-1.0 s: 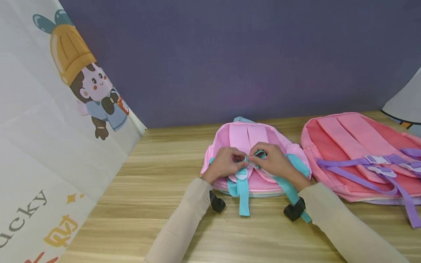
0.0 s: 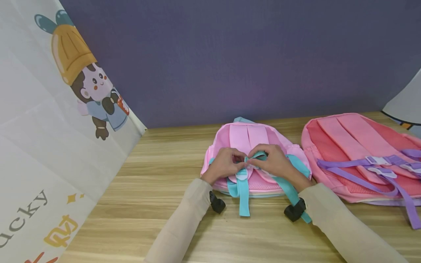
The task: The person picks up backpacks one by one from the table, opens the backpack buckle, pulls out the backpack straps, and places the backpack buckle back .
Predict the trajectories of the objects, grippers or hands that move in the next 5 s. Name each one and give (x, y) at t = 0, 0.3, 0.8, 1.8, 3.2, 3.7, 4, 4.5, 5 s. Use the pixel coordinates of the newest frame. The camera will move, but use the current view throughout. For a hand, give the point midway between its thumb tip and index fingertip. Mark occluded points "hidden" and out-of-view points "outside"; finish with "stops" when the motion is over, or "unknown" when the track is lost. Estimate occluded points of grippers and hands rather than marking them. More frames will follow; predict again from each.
right hand: (250, 160) (252, 158) (256, 154) (276, 141) (295, 158) (279, 153) (264, 157) (253, 161) (255, 161)

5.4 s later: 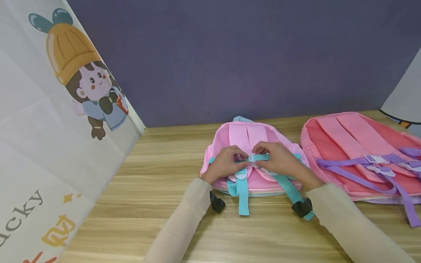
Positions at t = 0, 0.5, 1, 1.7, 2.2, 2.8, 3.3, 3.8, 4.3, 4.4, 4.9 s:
right hand: (256, 160) (259, 160) (262, 160) (259, 161) (257, 161) (261, 159) (263, 158) (266, 157) (270, 156) stops

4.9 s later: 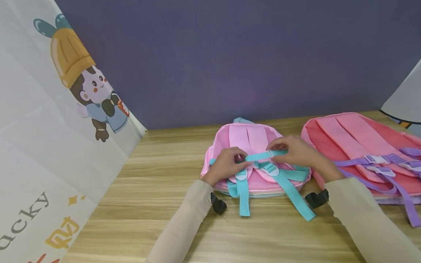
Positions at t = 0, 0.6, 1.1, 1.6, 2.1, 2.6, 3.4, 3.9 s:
left hand: (252, 163) (251, 162) (251, 163) (252, 163) (252, 163) (250, 166) (254, 159) (258, 153)
right hand: (272, 156) (277, 155) (281, 156) (285, 154) (290, 156) (293, 163) (296, 150) (320, 136)

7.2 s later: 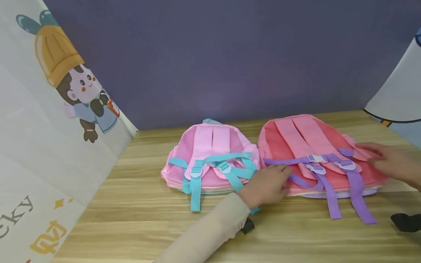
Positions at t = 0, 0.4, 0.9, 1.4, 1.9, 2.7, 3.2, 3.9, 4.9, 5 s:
light pink backpack with teal straps: (212, 158) (214, 158) (200, 156) (202, 156) (198, 157) (192, 157) stops
coral backpack with purple straps: (314, 156) (317, 155) (300, 152) (304, 154) (301, 153) (293, 148) (295, 147) (291, 147) stops
left hand: (294, 186) (292, 187) (277, 183) (274, 183) (267, 182) (262, 172) (273, 159) (285, 148) (286, 151) (286, 151)

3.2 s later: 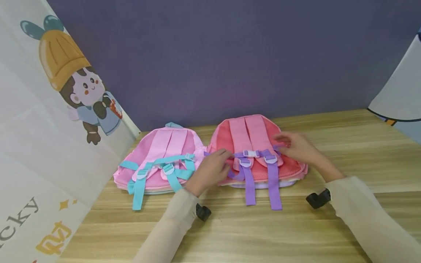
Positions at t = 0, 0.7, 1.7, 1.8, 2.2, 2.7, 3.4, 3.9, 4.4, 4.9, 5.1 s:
left hand: (234, 161) (248, 150) (250, 153) stops
right hand: (278, 144) (258, 148) (259, 154) stops

